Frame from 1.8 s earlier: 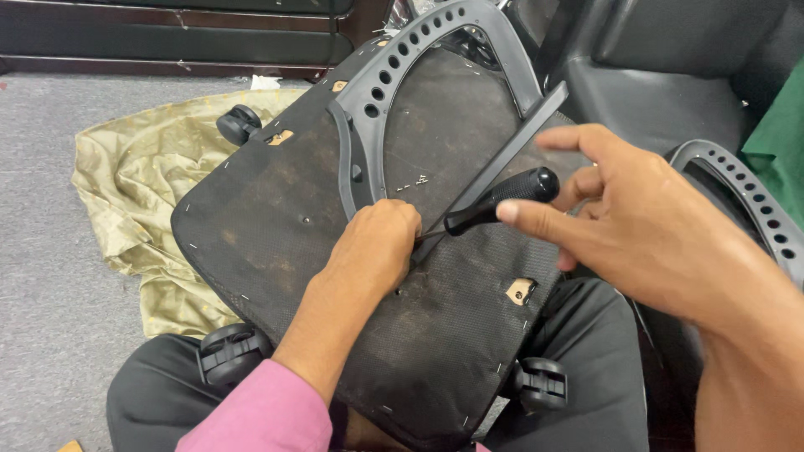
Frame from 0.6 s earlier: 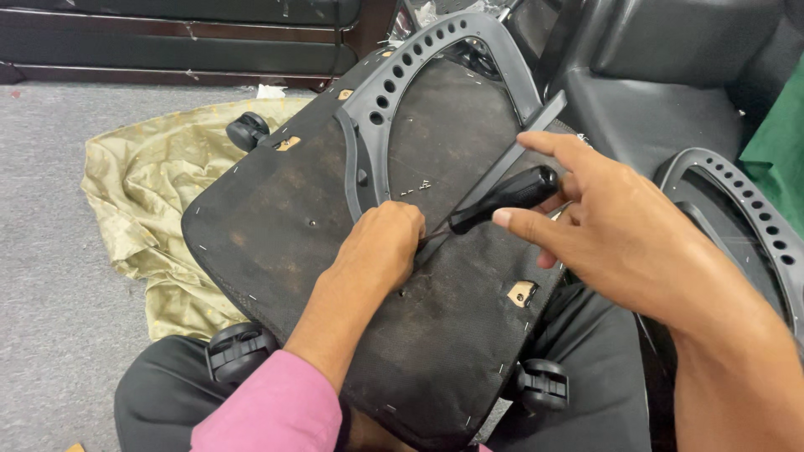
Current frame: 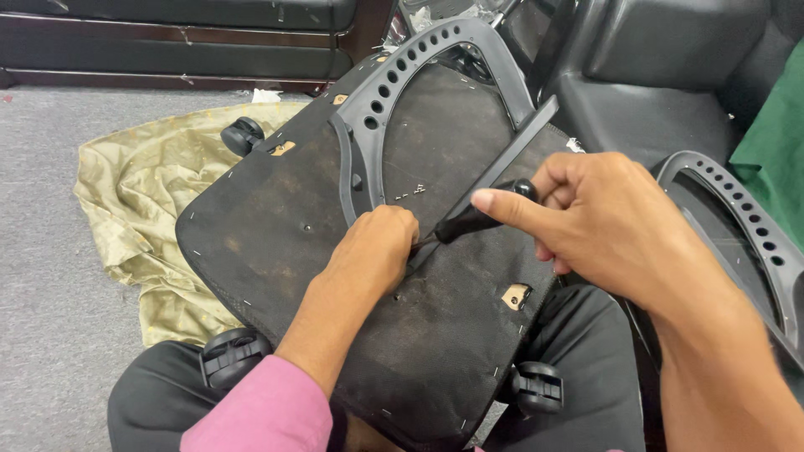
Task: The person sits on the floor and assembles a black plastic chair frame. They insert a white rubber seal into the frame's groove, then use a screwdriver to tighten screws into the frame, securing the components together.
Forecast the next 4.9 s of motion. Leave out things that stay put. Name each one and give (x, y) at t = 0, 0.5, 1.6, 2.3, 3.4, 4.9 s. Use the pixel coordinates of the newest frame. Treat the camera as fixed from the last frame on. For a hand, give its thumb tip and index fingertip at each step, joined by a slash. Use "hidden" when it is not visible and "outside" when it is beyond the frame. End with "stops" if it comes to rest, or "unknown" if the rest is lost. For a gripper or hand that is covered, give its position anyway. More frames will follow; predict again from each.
right hand: (497, 208)/(535, 215) (504, 227)/(536, 231) (482, 212)/(517, 212) (497, 241)/(511, 210) (484, 224)/(507, 182) (495, 209)/(518, 207)

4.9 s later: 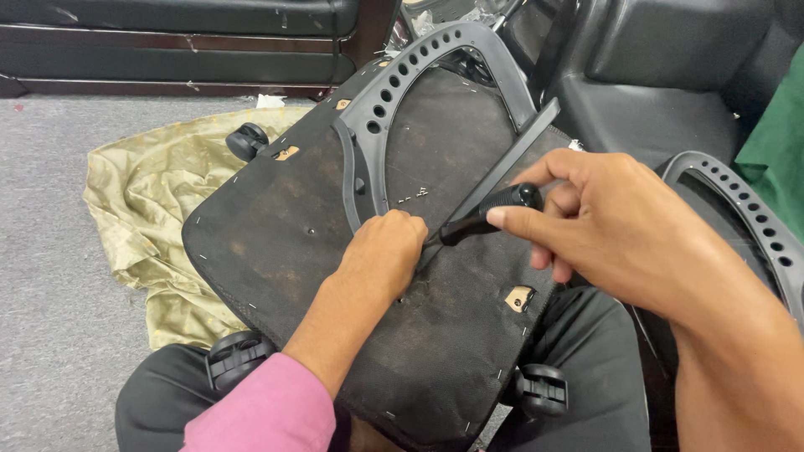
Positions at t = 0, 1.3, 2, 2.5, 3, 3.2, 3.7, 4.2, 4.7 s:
right hand: (494, 209)/(518, 208) (493, 209)/(519, 204) (493, 217)/(530, 216) (493, 217)/(510, 189) (506, 210)/(548, 220) (474, 211)/(493, 181) (510, 207)/(551, 238) (496, 201)/(527, 194) (493, 204)/(523, 208)

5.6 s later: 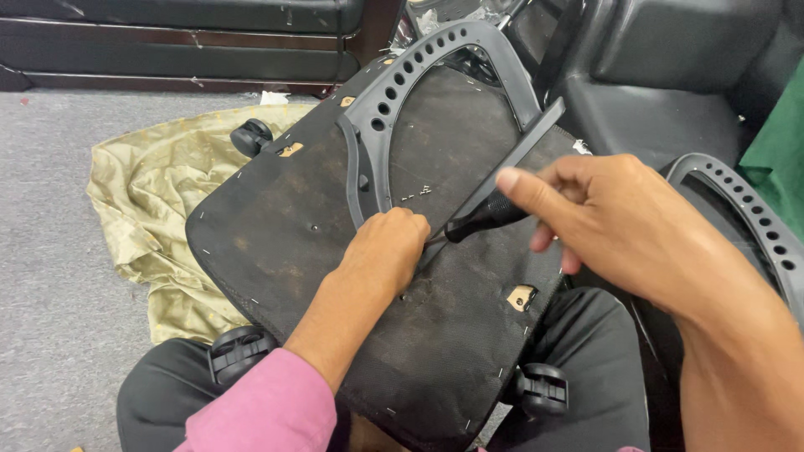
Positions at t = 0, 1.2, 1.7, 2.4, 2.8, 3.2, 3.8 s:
black-handled screwdriver: (482, 218) (476, 217) (472, 216) (465, 223) (477, 223) (535, 183) (529, 186)
left hand: (399, 248)/(411, 243) (404, 248)/(418, 241) (404, 249)/(414, 241) (404, 246)/(414, 240) (403, 248)/(415, 242) (376, 203)/(374, 192) (413, 216)/(414, 196)
right hand: (516, 195)/(548, 215) (477, 218)/(491, 178) (500, 225)/(537, 216) (467, 242)/(495, 214) (477, 225)/(522, 236) (556, 155)/(574, 195) (548, 156)/(566, 191)

